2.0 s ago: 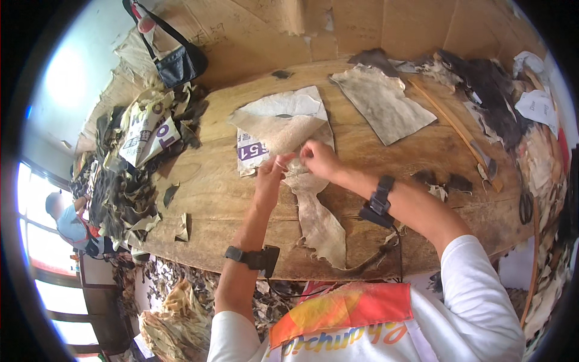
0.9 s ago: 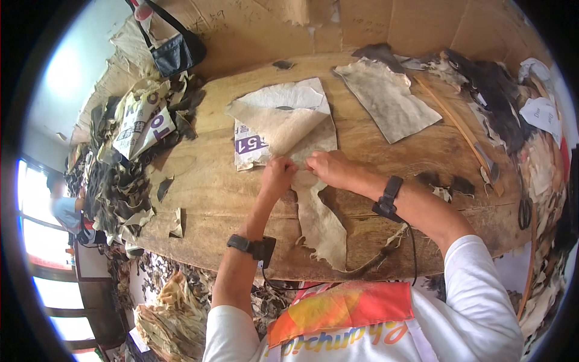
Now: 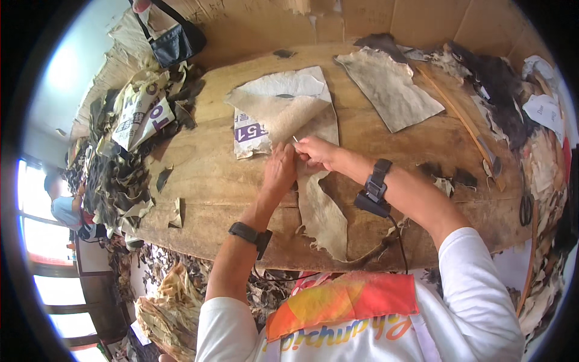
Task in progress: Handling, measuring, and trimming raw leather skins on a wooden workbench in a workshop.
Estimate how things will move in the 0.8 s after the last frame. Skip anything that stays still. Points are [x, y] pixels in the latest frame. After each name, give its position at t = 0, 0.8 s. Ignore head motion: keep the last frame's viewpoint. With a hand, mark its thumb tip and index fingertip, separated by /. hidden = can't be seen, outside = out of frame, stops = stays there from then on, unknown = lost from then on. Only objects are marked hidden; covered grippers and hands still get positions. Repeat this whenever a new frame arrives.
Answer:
sewing needle with thread: [296, 140] [314, 143]
left hand: [295, 157]/[291, 155] [309, 150]/[309, 141]
right hand: [293, 146]/[297, 155] [314, 146]/[320, 155]

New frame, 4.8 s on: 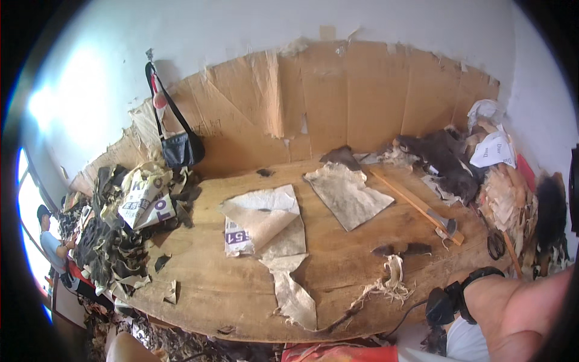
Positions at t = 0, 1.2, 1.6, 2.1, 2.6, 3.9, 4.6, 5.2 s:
sewing needle with thread: hidden [275, 263] [278, 277] [282, 279] [282, 275] [349, 226] [296, 248] [295, 253]
left hand: [179, 334]/[150, 297] [280, 269]/[283, 265] [278, 280]/[279, 275] [281, 282]/[283, 278] [274, 280]/[278, 279] [255, 304]/[257, 305] [289, 258]/[291, 252] [291, 262]/[292, 254]
right hand: [498, 310]/[498, 307] [276, 260]/[275, 259] [272, 263]/[272, 271] [277, 262]/[277, 272] [284, 255]/[282, 265] [347, 187]/[343, 186] [302, 251]/[301, 248] [301, 259]/[300, 255]

